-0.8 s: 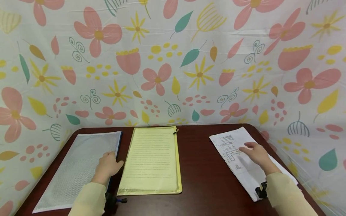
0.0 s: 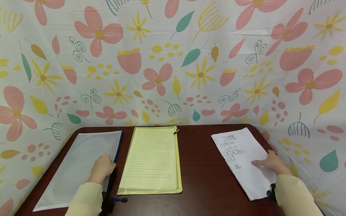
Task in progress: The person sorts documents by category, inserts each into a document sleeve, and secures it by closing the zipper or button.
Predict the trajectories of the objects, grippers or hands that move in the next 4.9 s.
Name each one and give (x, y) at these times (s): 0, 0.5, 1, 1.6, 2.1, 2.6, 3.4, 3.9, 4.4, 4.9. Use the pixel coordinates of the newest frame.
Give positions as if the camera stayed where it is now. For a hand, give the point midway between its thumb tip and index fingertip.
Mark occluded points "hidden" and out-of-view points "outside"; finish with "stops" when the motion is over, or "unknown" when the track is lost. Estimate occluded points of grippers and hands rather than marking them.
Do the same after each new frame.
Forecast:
clear mesh document pouch with blue zipper: (84, 167) (84, 167) (93, 167) (105, 162) (116, 161) (123, 161) (129, 160) stops
white paper document with diagram: (248, 161) (247, 161) (240, 159) (230, 155) (220, 154) (211, 154) (196, 156) (188, 157) (181, 154) (177, 152)
yellow zip pouch with printed document: (152, 158) (152, 158) (152, 158) (162, 158) (171, 158) (177, 157) (167, 160) (190, 147) stops
left hand: (117, 167) (116, 163) (124, 165) (135, 162) (145, 162) (153, 163) (157, 161) (155, 159) stops
right hand: (267, 157) (271, 165) (267, 157) (257, 156) (246, 155) (237, 154) (221, 153) (213, 153) (207, 151) (205, 148)

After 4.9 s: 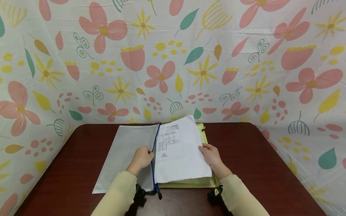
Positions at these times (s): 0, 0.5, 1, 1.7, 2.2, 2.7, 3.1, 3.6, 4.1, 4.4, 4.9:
clear mesh document pouch with blue zipper: (131, 157) (132, 157) (132, 157) (132, 156) (132, 157) (133, 157) (134, 156) (136, 156) stops
white paper document with diagram: (180, 149) (175, 149) (170, 151) (168, 151) (166, 151) (164, 151) (160, 152) (156, 152) (152, 152) (150, 153) (147, 153)
right hand: (206, 146) (200, 147) (197, 147) (195, 149) (193, 149) (191, 149) (188, 149) (183, 149) (179, 150) (177, 150) (174, 151)

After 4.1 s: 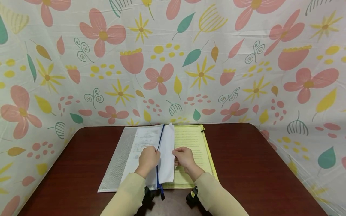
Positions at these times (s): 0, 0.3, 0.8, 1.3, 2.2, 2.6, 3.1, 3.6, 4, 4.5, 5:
clear mesh document pouch with blue zipper: (136, 157) (136, 156) (138, 157) (138, 156) (137, 156) (131, 155) (130, 155) stops
white paper document with diagram: (152, 154) (149, 154) (147, 154) (144, 154) (139, 154) (133, 154) (131, 154) stops
left hand: (162, 154) (162, 154) (162, 153) (162, 153) (161, 152) (154, 150) (152, 150) (154, 152) (155, 164) (156, 168) (156, 168)
right hand: (179, 151) (176, 151) (173, 152) (171, 152) (167, 152) (162, 169) (160, 180) (162, 181) (163, 181) (164, 181) (162, 176)

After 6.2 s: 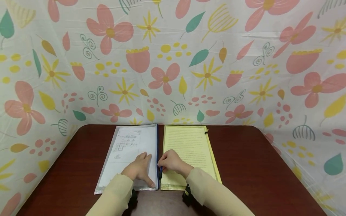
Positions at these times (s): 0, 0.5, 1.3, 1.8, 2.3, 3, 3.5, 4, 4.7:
right hand: (164, 165) (164, 160) (163, 153) (163, 148) (163, 144) (163, 138) (163, 135) (163, 132) (164, 128)

